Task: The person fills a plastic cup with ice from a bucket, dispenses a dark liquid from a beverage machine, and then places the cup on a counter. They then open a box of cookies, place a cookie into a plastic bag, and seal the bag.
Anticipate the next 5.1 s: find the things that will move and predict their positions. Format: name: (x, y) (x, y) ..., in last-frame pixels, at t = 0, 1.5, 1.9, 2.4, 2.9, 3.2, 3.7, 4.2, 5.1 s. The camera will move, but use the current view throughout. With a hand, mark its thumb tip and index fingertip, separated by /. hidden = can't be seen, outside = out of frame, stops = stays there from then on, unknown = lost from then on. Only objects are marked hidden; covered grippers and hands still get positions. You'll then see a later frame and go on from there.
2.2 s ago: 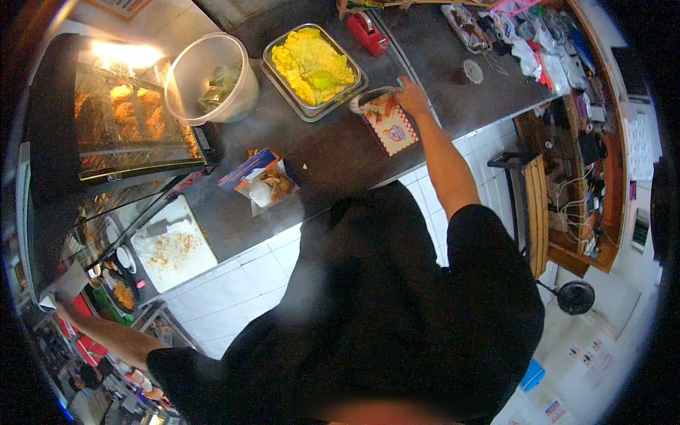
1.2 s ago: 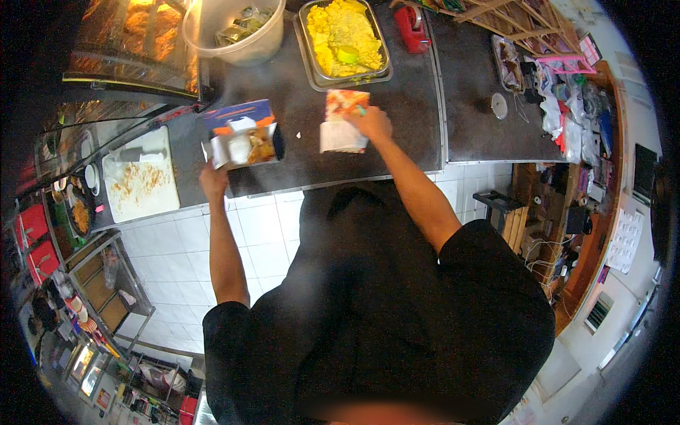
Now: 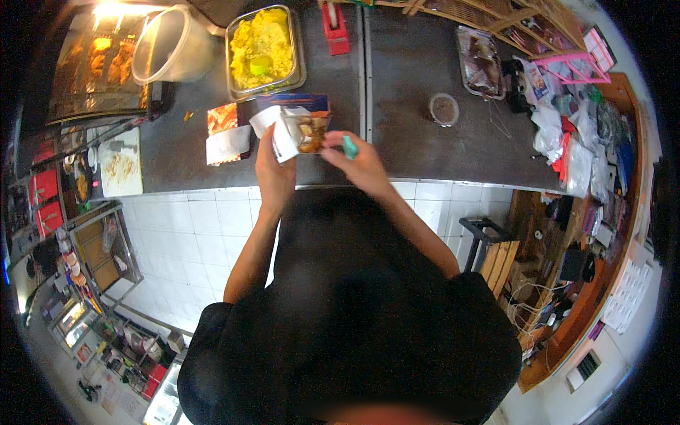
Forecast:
white paper receipt: (276, 131) (389, 128) (390, 128) (390, 125) (393, 119) stops
teal highlighter: (348, 147) (400, 141) (393, 144) (414, 130) stops
green sauce packet: hidden hidden hidden hidden hidden hidden hidden (156, 71) (295, 136)
dark sauce packet: hidden hidden hidden hidden hidden hidden hidden outside (321, 138)
left hand: (291, 151)/(272, 125) (381, 155)/(380, 116) (380, 158)/(382, 116) (390, 151)/(392, 110) (192, 59)/(185, 48) (199, 54)/(198, 47) (184, 56)/(193, 62) (155, 79)/(155, 75) (293, 138)/(282, 124)
right hand: (327, 149)/(326, 142) (398, 144)/(400, 135) (393, 145)/(393, 138) (408, 141)/(420, 130) (377, 247)/(383, 240) (377, 233)/(383, 227) (401, 170)/(401, 159) outside (324, 142)/(325, 132)

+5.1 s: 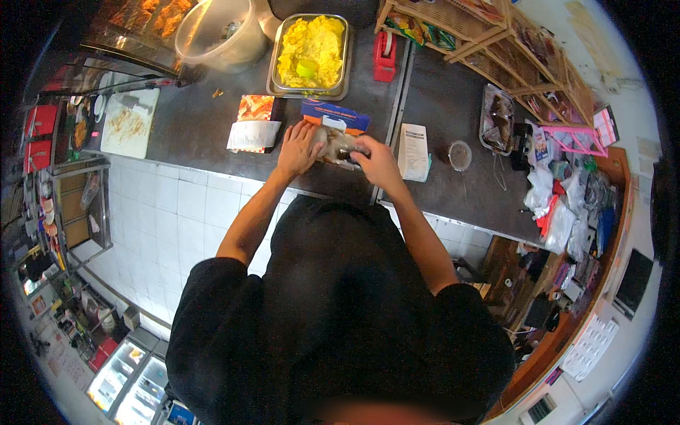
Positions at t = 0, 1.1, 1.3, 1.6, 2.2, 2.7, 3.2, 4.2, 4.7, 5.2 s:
blue and orange takeaway box: (336, 134) (315, 159) (334, 171) (334, 174) (349, 189) (350, 177) (346, 171) (342, 174) (342, 170) (324, 119)
dark sauce packet: (351, 150) (325, 184) (308, 168) hidden hidden hidden hidden hidden hidden hidden
left hand: (320, 142)/(313, 127) (277, 155)/(272, 150) (296, 165)/(294, 148) (295, 195)/(317, 170) (308, 193)/(330, 177) (336, 167)/(331, 148) (333, 151)/(322, 128) (334, 149)/(320, 142) (335, 147)/(323, 134) (319, 128)/(317, 127)
right hand: (352, 154)/(355, 145) (327, 190)/(327, 176) (308, 193)/(307, 180) (325, 206)/(324, 201) (365, 202)/(358, 204) (387, 178)/(368, 174) (386, 161)/(371, 164) (362, 168)/(368, 164) (342, 166)/(345, 157) (351, 95)/(349, 91)

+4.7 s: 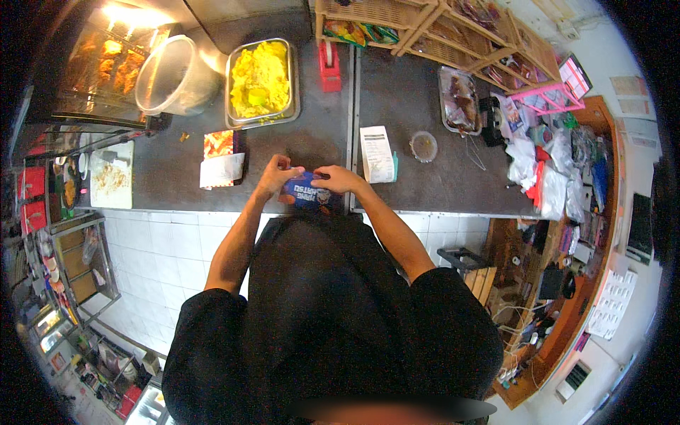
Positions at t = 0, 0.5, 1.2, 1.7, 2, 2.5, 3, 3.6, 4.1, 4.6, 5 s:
blue and orange takeaway box: (310, 191) (279, 149) (254, 252) (330, 239) (383, 261) (425, 179) (467, 178) (479, 179) stops
translucent plastic carrier bag: hidden hidden hidden hidden (551, 198) (531, 164) (549, 167) (600, 200) (617, 211) (602, 207) (593, 189)
left hand: (301, 170)/(289, 160) (279, 155)/(279, 154) (250, 267)/(258, 253) (322, 254)/(327, 236) (386, 257)/(395, 244) (431, 188)/(416, 166) (467, 181)/(465, 162) (564, 166)/(554, 173) (543, 171)/(535, 174) (502, 170)/(492, 164) (516, 157)/(514, 153)
right hand: (311, 187)/(315, 177) (303, 117)/(301, 113) (333, 92)/(334, 96) (352, 242)/(361, 234) (410, 269)/(408, 262) (522, 162)/(522, 163) (536, 160)/(537, 163) (559, 181)/(551, 171) (562, 200)/(546, 179) (543, 195)/(541, 193) (530, 184)/(531, 177)

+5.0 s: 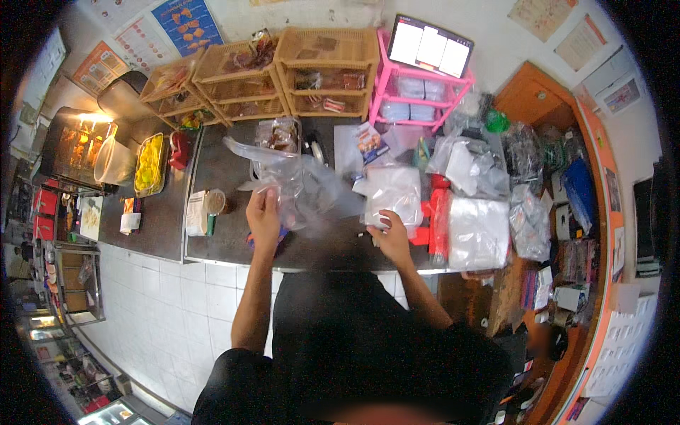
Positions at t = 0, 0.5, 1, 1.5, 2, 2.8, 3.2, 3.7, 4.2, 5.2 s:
blue and orange takeaway box: (278, 235) (278, 235) (278, 235) (278, 235) (277, 232) (257, 215) (308, 240) (316, 237) (313, 237) (299, 249)
translucent plastic carrier bag: (297, 186) (280, 242) (221, 267) (171, 259) (126, 263) (209, 244) (261, 247) (285, 235) (292, 238) (322, 206)
left hand: (273, 190)/(277, 186) (272, 224)/(281, 216) (259, 235)/(259, 224) (214, 263)/(211, 266) (183, 260)/(184, 258) (209, 205)/(219, 191) (274, 237)/(280, 224) (280, 237)/(282, 227) (269, 238)/(274, 228) (252, 244)/(255, 235)
right hand: (371, 223)/(378, 214) (307, 241)/(314, 238) (285, 260)/(285, 261) (261, 240)/(271, 240) (294, 243)/(253, 225) (267, 244)/(252, 185) (314, 262)/(298, 220) (323, 259)/(314, 215) (331, 250)/(327, 223) (446, 148)/(456, 153)

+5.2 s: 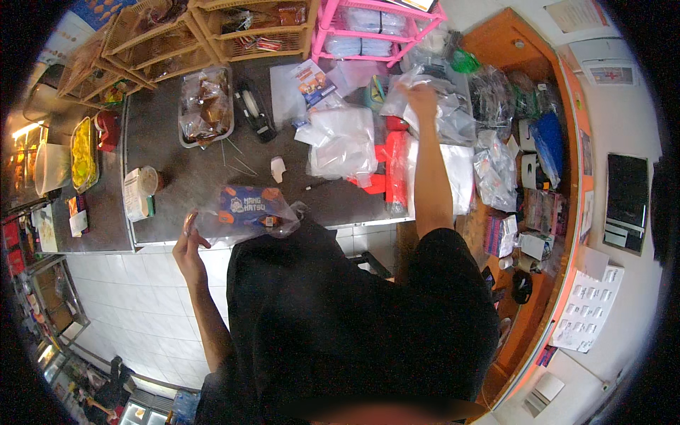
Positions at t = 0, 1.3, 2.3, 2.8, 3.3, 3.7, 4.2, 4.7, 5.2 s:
translucent plastic carrier bag: (242, 215) (246, 216) (229, 220) (243, 218) (225, 220) (240, 212) (238, 214) (234, 217) (229, 215)
printed promo card: (313, 83) (313, 83) (313, 83) (313, 79) (215, 214) (237, 213) stops
left hand: (190, 227)/(193, 213) (194, 241)/(195, 229) (194, 239)/(192, 217) (206, 241)/(205, 221) (183, 226)/(189, 209) (207, 230)/(203, 210) (191, 239)/(188, 222) (185, 245)/(187, 238) (170, 262)/(154, 258)
right hand: (404, 86)/(415, 91) (450, 66)/(446, 63) (243, 226)/(240, 222) (318, 78)/(330, 75) (239, 210)/(239, 204) (245, 202)/(243, 190) (295, 142)/(280, 134) (311, 77)/(311, 72) (303, 105)/(297, 101)

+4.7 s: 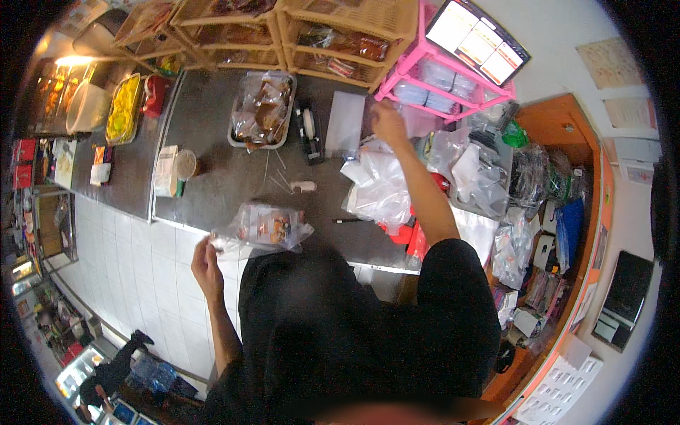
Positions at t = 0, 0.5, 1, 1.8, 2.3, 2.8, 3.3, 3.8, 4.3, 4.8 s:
small clear plastic bag: (345, 122) (349, 118) (347, 120) (295, 168) (283, 245) (290, 237) (240, 245) (187, 252) (242, 304) (240, 312)
left hand: (209, 243)/(212, 235) (191, 255)/(174, 245) (199, 254)/(179, 243) (274, 196)/(284, 182) (281, 235)/(280, 205) (288, 226)/(292, 212) (304, 181)/(340, 163) (188, 246)/(200, 237) (234, 282)/(233, 276) (238, 279)/(230, 273)
right hand: (372, 113)/(372, 108) (356, 137)/(351, 132) (345, 147)/(347, 141) (344, 170)/(345, 159) (288, 204)/(290, 194) (305, 162)/(306, 156) (280, 191)/(276, 184) (256, 319)/(240, 312) (248, 290)/(254, 281) (252, 281)/(259, 280)

